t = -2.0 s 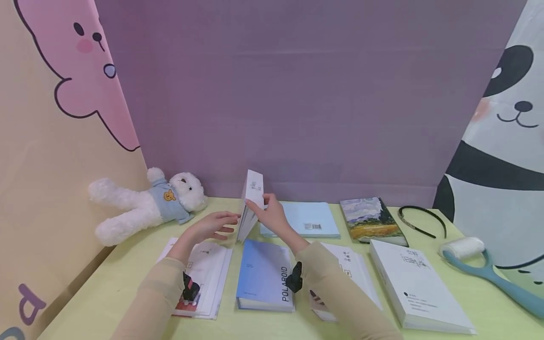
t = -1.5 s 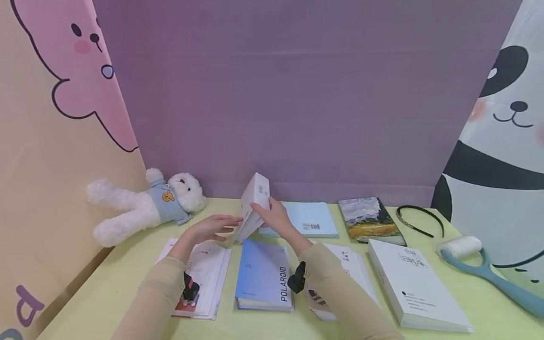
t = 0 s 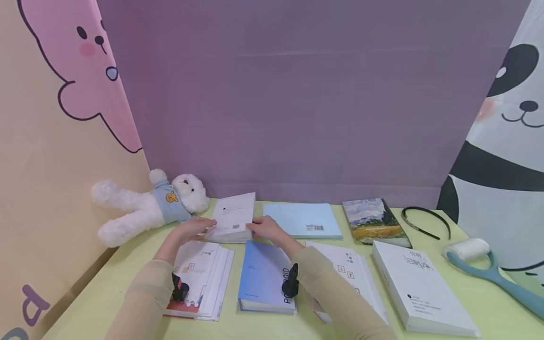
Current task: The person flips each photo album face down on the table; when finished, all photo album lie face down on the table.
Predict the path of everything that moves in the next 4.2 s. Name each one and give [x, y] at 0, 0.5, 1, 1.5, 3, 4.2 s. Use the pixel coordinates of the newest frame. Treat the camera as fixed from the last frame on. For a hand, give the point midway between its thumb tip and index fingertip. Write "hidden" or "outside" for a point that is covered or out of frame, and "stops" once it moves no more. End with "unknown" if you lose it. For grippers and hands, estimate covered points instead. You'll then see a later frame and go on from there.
left hand: [228, 221] [230, 222] [231, 222] [231, 220] [284, 216] [372, 249]
right hand: [258, 220] [258, 220] [261, 217] [257, 219] [329, 229] [400, 265]

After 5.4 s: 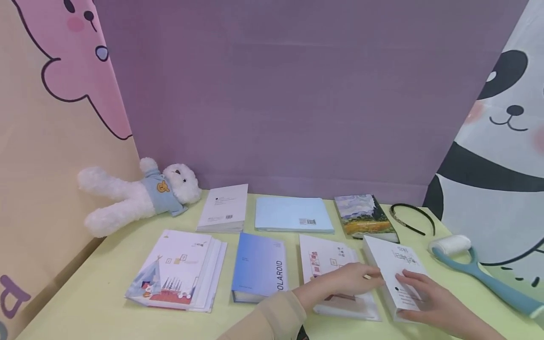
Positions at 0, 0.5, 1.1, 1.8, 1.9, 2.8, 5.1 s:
large white photo album with black text: [403, 277] [402, 278] [404, 272] [401, 258] [401, 258] [410, 263] [414, 281]
left hand: [390, 270] [392, 273] [395, 265] [397, 248] [397, 247] [408, 268] [405, 293]
right hand: [402, 289] [402, 291] [413, 273] [424, 254] [425, 255] [434, 256] unknown

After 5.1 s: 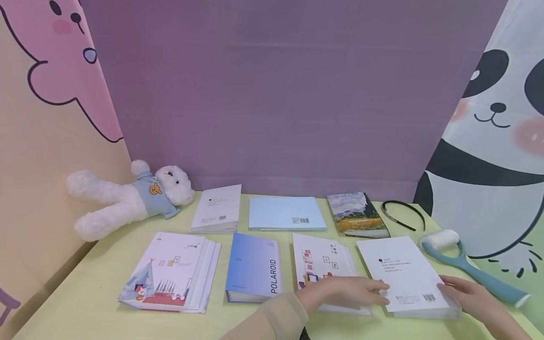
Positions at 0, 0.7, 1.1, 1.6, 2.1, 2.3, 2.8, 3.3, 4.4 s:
left hand: [396, 288] [398, 289] [396, 287] [370, 262] [326, 244] [314, 243] [308, 256] [309, 262] [305, 249]

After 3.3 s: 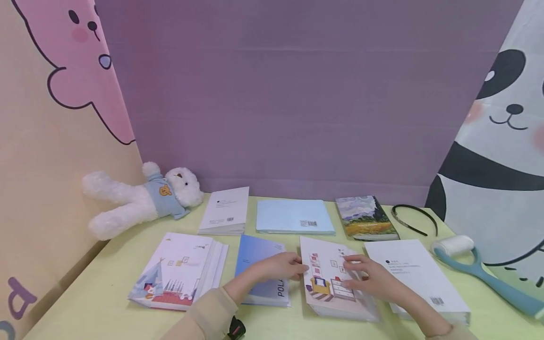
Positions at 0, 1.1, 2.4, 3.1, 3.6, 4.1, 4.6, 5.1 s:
peach-spined photo album with room illustration: [336, 278] [328, 272] [318, 254] [327, 253] [339, 256] [348, 262] [345, 270] [342, 275]
left hand: [316, 265] [312, 252] [314, 228] [325, 233] [333, 244] [341, 261] [331, 268] [323, 269]
right hand: [349, 270] [341, 262] [332, 240] [345, 234] [355, 235] [365, 237] [370, 249] [367, 259]

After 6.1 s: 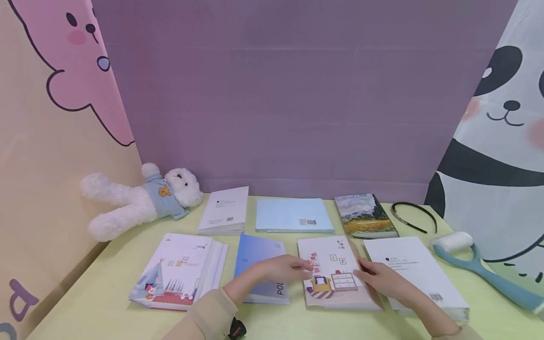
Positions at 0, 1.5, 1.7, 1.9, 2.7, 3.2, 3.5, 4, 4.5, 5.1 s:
blue gradient Polaroid photo album: [262, 269] [262, 269] [262, 269] [262, 269] [261, 270] [259, 269] [256, 267] [249, 263] [241, 258] [237, 259]
left hand: [322, 269] [286, 243] [273, 242] [260, 240] [250, 259] [251, 261] [249, 260] [242, 248] [241, 236] [240, 236]
right hand: [361, 260] [321, 246] [309, 248] [296, 249] [286, 260] [285, 266] [281, 265] [270, 261] [260, 258] [257, 259]

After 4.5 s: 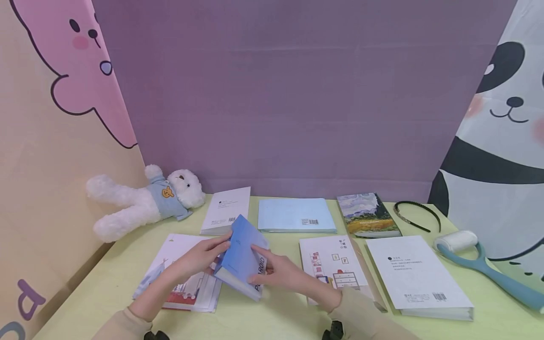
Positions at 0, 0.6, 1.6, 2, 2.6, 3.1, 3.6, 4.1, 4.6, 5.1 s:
blue gradient Polaroid photo album: [243, 258] [239, 259] [250, 254] [260, 255] [267, 260] [270, 262] [268, 267] stops
left hand: [243, 236] [242, 236] [250, 238] [258, 246] [265, 255] [265, 259] [259, 266] [255, 270] stops
right hand: [262, 257] [259, 259] [266, 240] [274, 236] [287, 240] [294, 248] [297, 258] [295, 261] stops

